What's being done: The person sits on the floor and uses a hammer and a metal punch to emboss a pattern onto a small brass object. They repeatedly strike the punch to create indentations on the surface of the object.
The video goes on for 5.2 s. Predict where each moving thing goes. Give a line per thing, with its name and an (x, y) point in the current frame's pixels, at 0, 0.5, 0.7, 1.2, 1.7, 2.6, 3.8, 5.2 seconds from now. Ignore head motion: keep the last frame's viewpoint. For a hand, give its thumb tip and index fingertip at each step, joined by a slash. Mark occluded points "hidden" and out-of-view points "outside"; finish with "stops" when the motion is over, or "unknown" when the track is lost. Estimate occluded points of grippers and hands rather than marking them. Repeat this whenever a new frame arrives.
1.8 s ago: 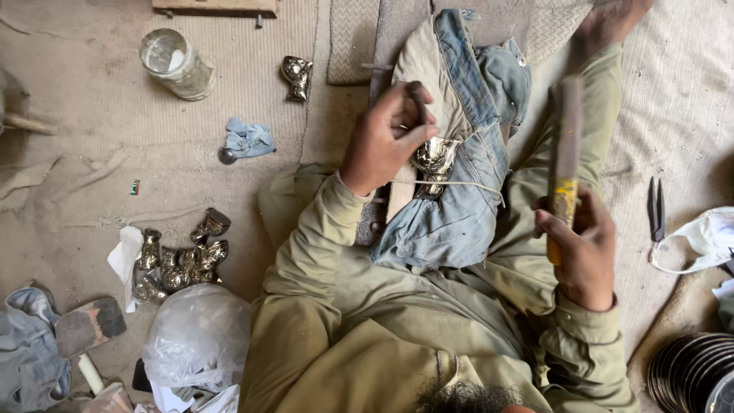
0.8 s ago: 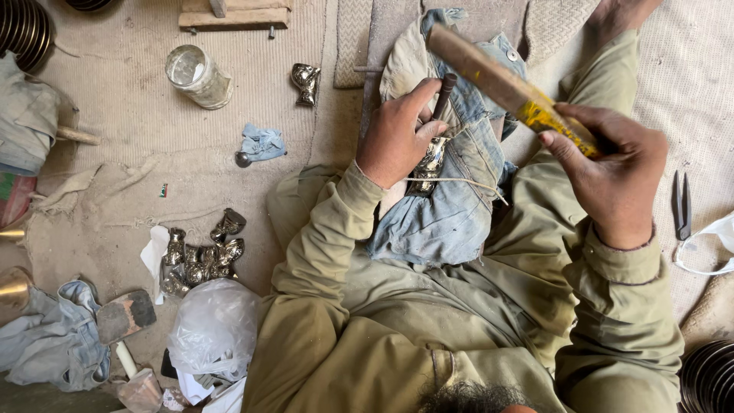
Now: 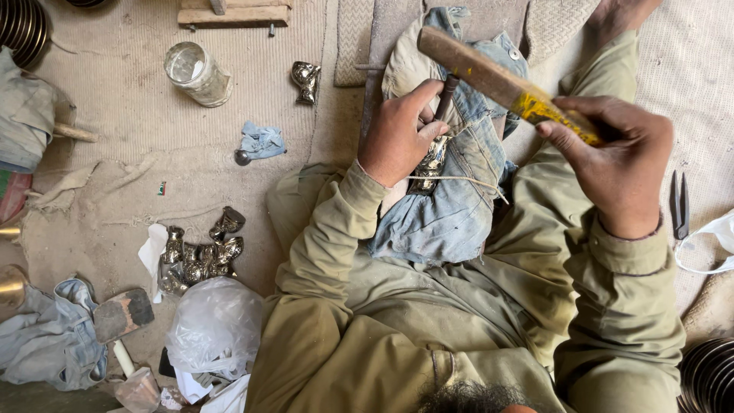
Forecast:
wooden hammer stick with yellow paint: (512, 89) (513, 77) (517, 79) (538, 63) (509, 89) (512, 81) (499, 74) (494, 72)
right hand: (544, 119)/(563, 99) (550, 116)/(569, 97) (548, 114)/(567, 98) (550, 114)/(572, 95) (549, 119)/(566, 102) (546, 118)/(567, 102) (529, 127)/(549, 103) (524, 117)/(549, 91)

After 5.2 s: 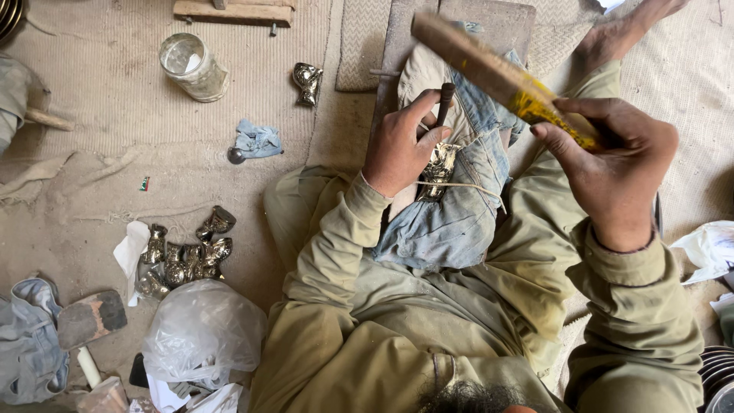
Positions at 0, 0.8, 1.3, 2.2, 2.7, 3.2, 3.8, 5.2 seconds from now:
wooden hammer stick with yellow paint: (509, 86) (515, 74) (504, 98) (504, 97) (502, 95) (498, 95) (499, 96) (499, 80)
right hand: (535, 129)/(559, 107) (542, 126)/(561, 107) (538, 127)/(558, 109) (534, 125)/(553, 105) (532, 123)/(554, 101) (528, 123)/(550, 101) (530, 122)/(548, 100) (525, 112)/(542, 92)

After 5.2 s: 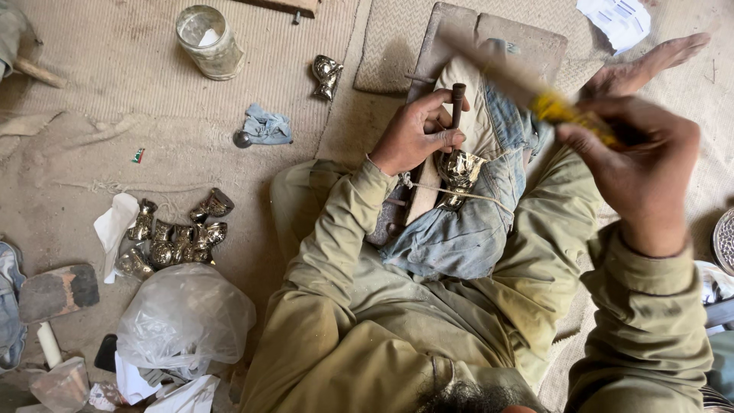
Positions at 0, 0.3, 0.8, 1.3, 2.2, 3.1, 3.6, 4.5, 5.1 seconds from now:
wooden hammer stick with yellow paint: (537, 95) (533, 99) (538, 76) (525, 104) (541, 104) (578, 291) (570, 293) (555, 80) (562, 87)
dark metal punch: (456, 115) (456, 116) (455, 117) (454, 115) (452, 117) (425, 140) (426, 134) (446, 121) (448, 119)
left hand: (463, 138)/(465, 107) (465, 139)/(467, 107) (463, 141)/(467, 109) (462, 137)/(466, 107) (462, 140)/(459, 112) (445, 157)/(432, 133) (443, 147)/(431, 125) (460, 140)/(451, 104) (460, 138)/(456, 106)
right hand: (558, 128)/(576, 112) (563, 127)/(578, 110) (564, 122)/(580, 106) (555, 123)/(572, 104) (558, 159)/(582, 148) (499, 238)/(516, 235) (484, 240)/(502, 240) (582, 71)/(580, 81) (579, 83)/(591, 100)

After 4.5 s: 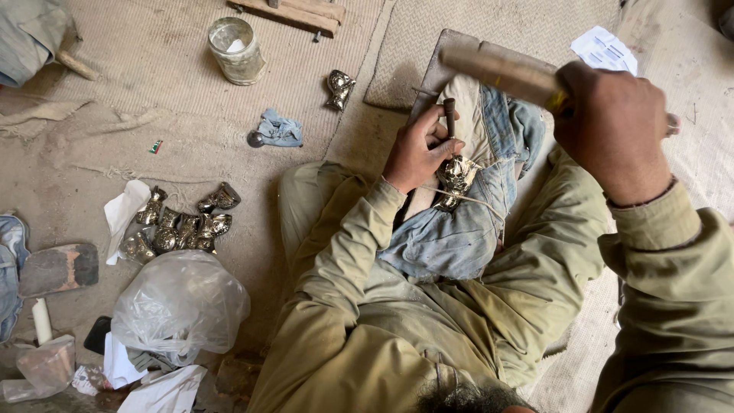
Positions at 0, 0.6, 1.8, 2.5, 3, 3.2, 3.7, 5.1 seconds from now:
wooden hammer stick with yellow paint: (545, 91) (552, 99) (557, 95) (554, 112) (557, 114) (552, 114) (555, 124) (558, 129)
left hand: (462, 143)/(455, 112) (462, 142)/(460, 113) (461, 144)/(460, 117) (469, 152)/(462, 122) (470, 150)/(464, 118) (469, 149)/(465, 118) (470, 147)/(467, 116) (470, 149)/(472, 118)
right hand: (567, 82)/(566, 92) (565, 96)/(577, 111) (581, 100)/(580, 112) (561, 112)/(569, 110) (568, 119)/(568, 122) (571, 114)/(570, 124) (570, 125)/(570, 127) (576, 129)/(571, 130)

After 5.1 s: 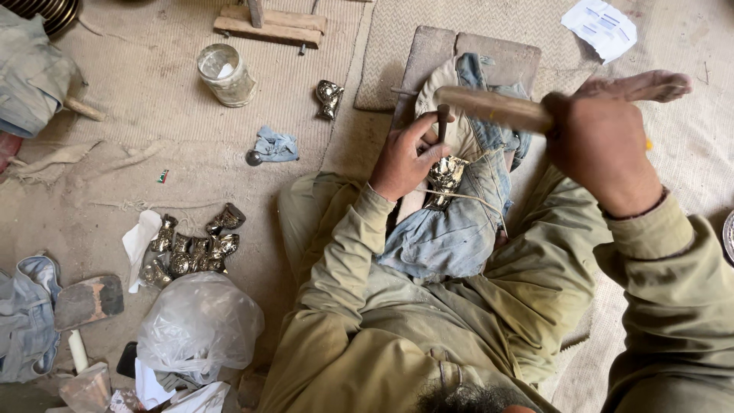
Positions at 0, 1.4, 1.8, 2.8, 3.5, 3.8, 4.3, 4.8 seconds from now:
wooden hammer stick with yellow paint: (539, 118) (543, 151) (554, 154) (565, 131) (559, 138) (560, 137) (585, 131) (589, 121)
dark metal punch: (442, 131) (460, 139) (468, 138) (461, 130) (461, 133) stops
left hand: (451, 149)/(450, 117) (468, 157)/(465, 133) (470, 156)/(473, 123) (466, 150)/(467, 116) (464, 154)/(467, 117) (464, 154)/(469, 116) (463, 155)/(469, 118) (462, 158)/(465, 126)
right hand: (557, 116)/(553, 117) (536, 186)/(554, 151) (570, 169)/(567, 123) (576, 149)/(578, 115) (569, 159)/(561, 124) (571, 160)/(574, 126) (576, 160)/(597, 129) (575, 157)/(605, 118)

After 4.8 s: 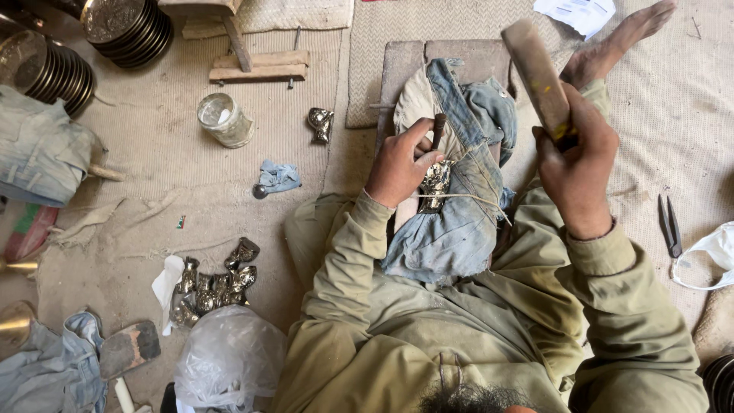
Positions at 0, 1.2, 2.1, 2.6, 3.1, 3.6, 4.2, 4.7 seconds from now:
wooden hammer stick with yellow paint: (548, 98) (530, 149) (537, 143) (540, 133) (531, 147) (547, 132) (537, 143) (536, 152)
dark metal punch: (436, 135) (447, 140) (447, 138) (447, 136) (448, 136) (448, 139) (451, 139) (451, 144)
left hand: (443, 156)/(438, 125) (449, 158)/(447, 127) (450, 155)/(448, 123) (450, 155)/(447, 119) (450, 157)/(447, 121) (449, 157)/(449, 122) (451, 159)/(452, 125) (453, 161)/(452, 132)
right hand: (544, 134)/(560, 92) (534, 177)/(550, 135) (550, 160)/(549, 124) (550, 155)/(553, 120) (547, 160)/(536, 125) (544, 158)/(559, 122) (559, 169)/(552, 130) (554, 161)/(546, 124)

